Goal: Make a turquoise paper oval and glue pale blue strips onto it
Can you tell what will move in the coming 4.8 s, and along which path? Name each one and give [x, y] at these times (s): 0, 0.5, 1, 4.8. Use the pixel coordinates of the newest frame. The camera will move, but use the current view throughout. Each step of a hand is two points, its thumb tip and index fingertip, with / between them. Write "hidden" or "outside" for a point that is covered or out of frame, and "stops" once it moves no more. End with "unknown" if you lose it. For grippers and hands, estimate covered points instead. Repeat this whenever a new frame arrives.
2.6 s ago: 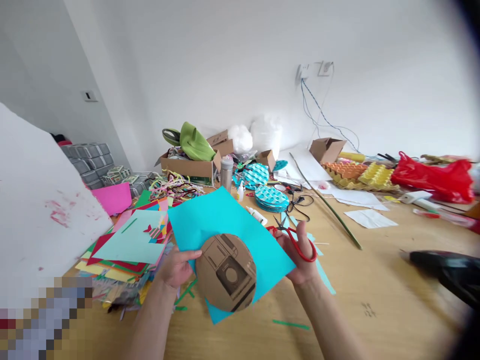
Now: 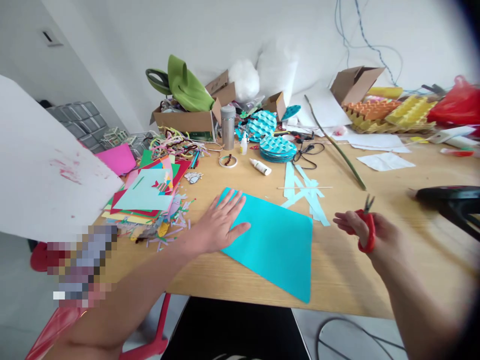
red-handled scissors: [366, 220] [383, 245] [375, 242] hidden
left hand: [250, 228]/[249, 202] [262, 223]/[267, 204] [261, 219]/[266, 202] [253, 219]/[257, 201]
right hand: [343, 214]/[350, 216] [357, 233]/[376, 239] [349, 232]/[368, 238] unknown

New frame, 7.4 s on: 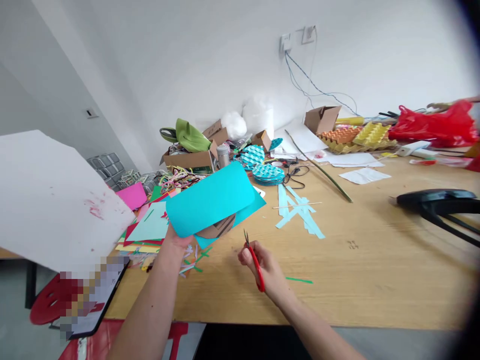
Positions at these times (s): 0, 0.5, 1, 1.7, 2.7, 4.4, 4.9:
turquoise paper sheet: hidden hidden [216, 198] [207, 192] [215, 197] [219, 203] [219, 205]
brown cardboard oval: hidden hidden [220, 218] [210, 212] [222, 219] [224, 224] [226, 227]
red-handled scissors: [254, 262] [255, 212] [254, 210] [239, 224] [243, 221] stops
right hand: [240, 250]/[245, 258] [238, 210]/[247, 211] [244, 205]/[251, 209] [228, 217]/[234, 231] [231, 214]/[239, 226] stops

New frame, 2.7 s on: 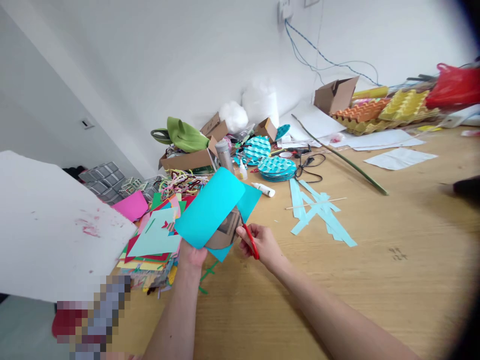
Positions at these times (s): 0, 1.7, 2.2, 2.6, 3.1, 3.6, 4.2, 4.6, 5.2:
turquoise paper sheet: [215, 205] [220, 210] [221, 213] [213, 206] [204, 196] stops
brown cardboard oval: [224, 230] [228, 235] [230, 239] [225, 236] [218, 233] [218, 232] [219, 235] [219, 237] [220, 241]

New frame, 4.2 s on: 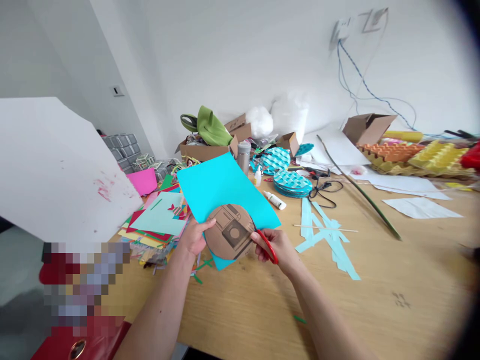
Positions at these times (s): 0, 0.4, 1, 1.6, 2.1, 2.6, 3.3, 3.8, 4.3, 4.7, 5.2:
turquoise paper sheet: [224, 192] [224, 192] [225, 193] [226, 194] [225, 193] [227, 193] [230, 194] [232, 195] [235, 198] [229, 194] [219, 190]
brown cardboard oval: [229, 231] [229, 233] [229, 236] [229, 238] [228, 239] [229, 240] [229, 244] [229, 246] [228, 250] [226, 247] [220, 243]
red-handled scissors: [265, 242] [265, 242] [266, 243] [265, 244] [265, 245] [266, 245] [268, 247] [269, 250] [271, 252] [268, 246] [259, 231]
left hand: [220, 219]/[218, 208] [219, 220]/[219, 207] [218, 222]/[219, 207] [218, 223]/[222, 209] [218, 223]/[221, 211] [219, 224]/[224, 213] [219, 227]/[224, 212] [219, 230]/[224, 213] [219, 234]/[226, 218] [215, 231]/[221, 213] [209, 228]/[215, 209]
right hand: [247, 234]/[259, 247] [248, 236]/[259, 247] [248, 238]/[260, 248] [248, 237]/[258, 249] [249, 240]/[260, 250] [249, 238]/[260, 250] [250, 245]/[266, 254] [250, 247]/[265, 256] [250, 251]/[266, 260] [246, 246]/[266, 255] [238, 236]/[257, 239]

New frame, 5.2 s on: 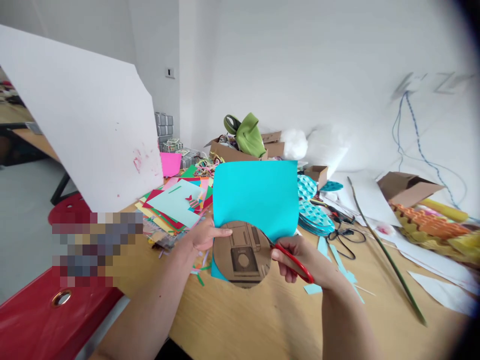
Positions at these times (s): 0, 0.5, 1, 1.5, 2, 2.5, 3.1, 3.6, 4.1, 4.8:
turquoise paper sheet: [255, 200] [258, 200] [260, 201] [263, 203] [266, 204] [269, 207] [271, 209] [275, 212] [272, 216] [272, 215]
brown cardboard oval: [241, 254] [243, 254] [243, 255] [242, 258] [242, 260] [242, 262] [241, 265] [241, 268] stops
red-handled scissors: [289, 258] [289, 255] [287, 257] [287, 258] [286, 259] [287, 262] [286, 263] [283, 266] [282, 268] [280, 269]
left hand: [236, 234]/[242, 217] [236, 233]/[243, 214] [238, 235]/[245, 218] [238, 238]/[245, 223] [239, 239]/[246, 228] [239, 242]/[246, 228] [240, 245]/[247, 232] [241, 250]/[250, 233] [240, 252]/[248, 232] [242, 254]/[250, 239]
right hand: [266, 255]/[281, 264] [267, 252]/[280, 264] [264, 256]/[280, 264] [264, 257]/[280, 267] [263, 259]/[281, 269] [263, 259]/[279, 271] [262, 262]/[280, 272] [261, 266]/[282, 274] [260, 268]/[280, 276] [256, 267]/[277, 273]

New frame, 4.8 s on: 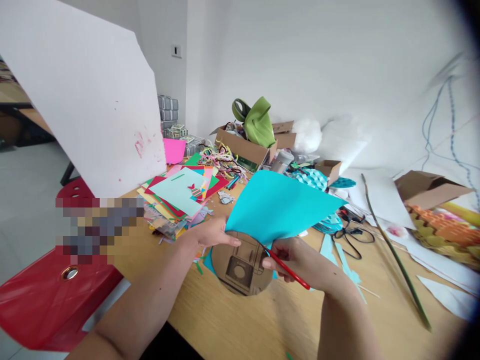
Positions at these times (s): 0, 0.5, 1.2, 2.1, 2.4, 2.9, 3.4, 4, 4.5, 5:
turquoise paper sheet: [278, 209] [276, 205] [275, 206] [275, 214] [276, 212] [262, 225] [257, 228] [249, 229] [252, 234] [254, 237]
brown cardboard oval: [241, 263] [243, 260] [243, 259] [241, 267] [241, 265] [238, 268] [236, 264] [237, 268] [235, 269] [234, 273]
red-handled scissors: [283, 265] [286, 263] [286, 263] [281, 266] [281, 265] [277, 265] [276, 265] [273, 266] stops
left hand: [244, 247]/[253, 232] [243, 246]/[253, 225] [244, 246]/[254, 232] [245, 254]/[254, 241] [245, 253]/[255, 231] [244, 257]/[255, 230] [241, 253]/[254, 221] [245, 257]/[257, 224] [244, 257]/[258, 226] [243, 263]/[259, 232]
right hand: [258, 262]/[279, 269] [261, 257]/[281, 268] [261, 259]/[283, 269] [257, 263]/[278, 273] [258, 262]/[279, 270] [254, 263]/[278, 270] [254, 264]/[275, 271] [251, 262]/[274, 271] [251, 265]/[273, 272] [251, 263]/[272, 276]

